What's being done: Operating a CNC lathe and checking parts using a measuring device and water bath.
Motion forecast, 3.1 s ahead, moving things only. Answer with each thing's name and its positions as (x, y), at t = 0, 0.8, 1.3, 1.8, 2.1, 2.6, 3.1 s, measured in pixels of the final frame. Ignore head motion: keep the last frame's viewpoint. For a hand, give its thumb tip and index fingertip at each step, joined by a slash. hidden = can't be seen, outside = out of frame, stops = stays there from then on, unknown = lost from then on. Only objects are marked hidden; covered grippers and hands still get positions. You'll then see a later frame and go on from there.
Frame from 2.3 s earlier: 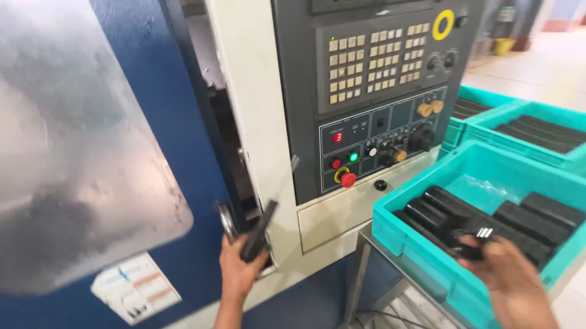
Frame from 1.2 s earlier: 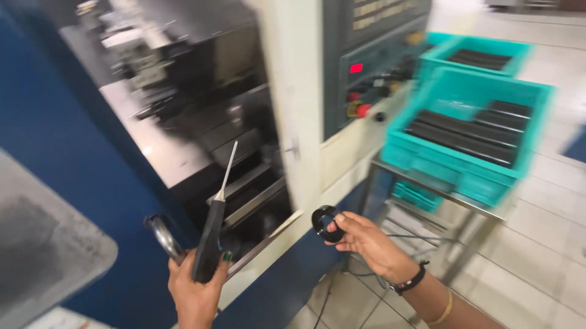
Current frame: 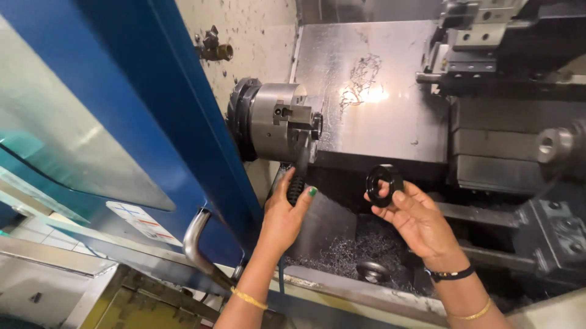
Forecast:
black air blow gun: (299, 178) (329, 181) (330, 184) (330, 177) (305, 184) (296, 173) (312, 173)
black metal ring: (384, 186) (331, 104) (328, 99) (330, 100) (330, 100) (329, 100) (337, 103)
black metal ring: (317, 125) (317, 125) (317, 125) (317, 125) (317, 125) (317, 128) (334, 128)
left hand: (313, 192)/(291, 168) (343, 203)/(314, 176) (342, 205)/(314, 175) (342, 205)/(313, 171) (319, 198)/(295, 171) (308, 182)/(292, 170) (327, 189)/(306, 166)
right hand: (399, 193)/(387, 187) (336, 100)/(330, 100) (340, 95)/(324, 93) (342, 97)/(325, 93) (343, 99)/(325, 92) (342, 98)/(324, 92) (342, 104)/(335, 92)

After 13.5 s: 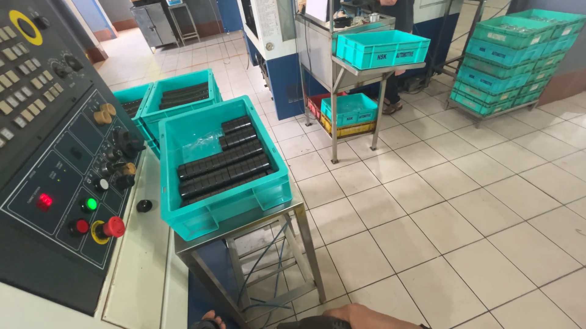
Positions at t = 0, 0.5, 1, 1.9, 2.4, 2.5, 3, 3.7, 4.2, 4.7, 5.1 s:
right hand: outside/(324, 327) (315, 296)/(302, 301) (318, 263)/(317, 273) (254, 259)/(236, 238) unknown

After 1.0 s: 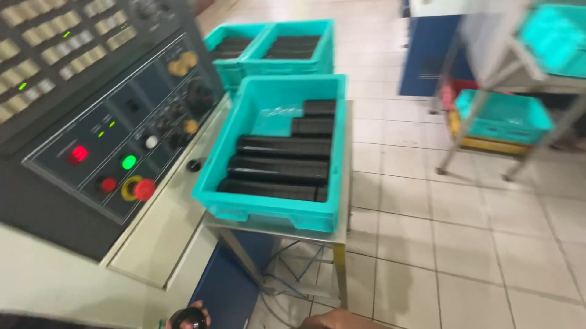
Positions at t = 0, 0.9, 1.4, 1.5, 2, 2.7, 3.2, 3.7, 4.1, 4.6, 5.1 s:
black metal ring: (189, 320) outside hidden hidden hidden hidden hidden hidden hidden hidden hidden
left hand: (164, 317)/(201, 300) outside unknown
right hand: (311, 327)/outside (247, 281)/(240, 248) unknown

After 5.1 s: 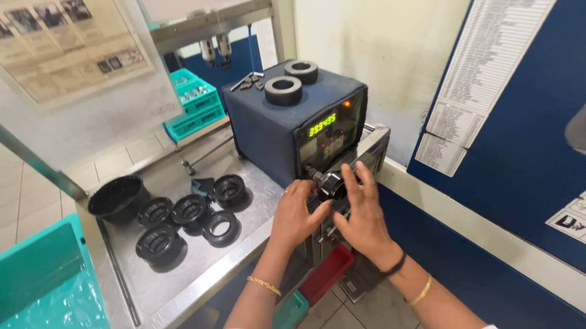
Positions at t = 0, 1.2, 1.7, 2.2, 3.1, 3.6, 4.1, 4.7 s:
blue sliding lathe door with window: (540, 142) (540, 142) (540, 142) (540, 142) (540, 142) outside outside (492, 68)
black air blow gun: hidden hidden hidden hidden outside outside outside (543, 187)
black metal ring: (333, 185) (219, 218) hidden hidden hidden hidden hidden hidden
left hand: (329, 204)/(315, 188) (180, 259)/(171, 243) unknown
right hand: (335, 208)/(349, 167) (211, 236)/(218, 187) (390, 322)/(413, 274) unknown

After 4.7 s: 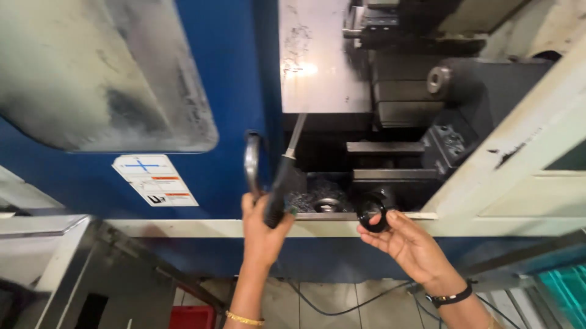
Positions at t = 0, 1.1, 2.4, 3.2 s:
blue sliding lathe door with window: (137, 101) (138, 58) stops
black air blow gun: (279, 190) (275, 106) (284, 123) (250, 114)
black metal ring: (373, 215) (326, 81) (279, 49) (279, 55)
left hand: (295, 218)/(282, 195) (290, 113)/(264, 111) (297, 138)/(270, 126) (259, 115)/(259, 130)
right hand: (394, 213)/(379, 220) (335, 82)/(324, 86) (292, 48)/(276, 48) (294, 52)/(271, 48)

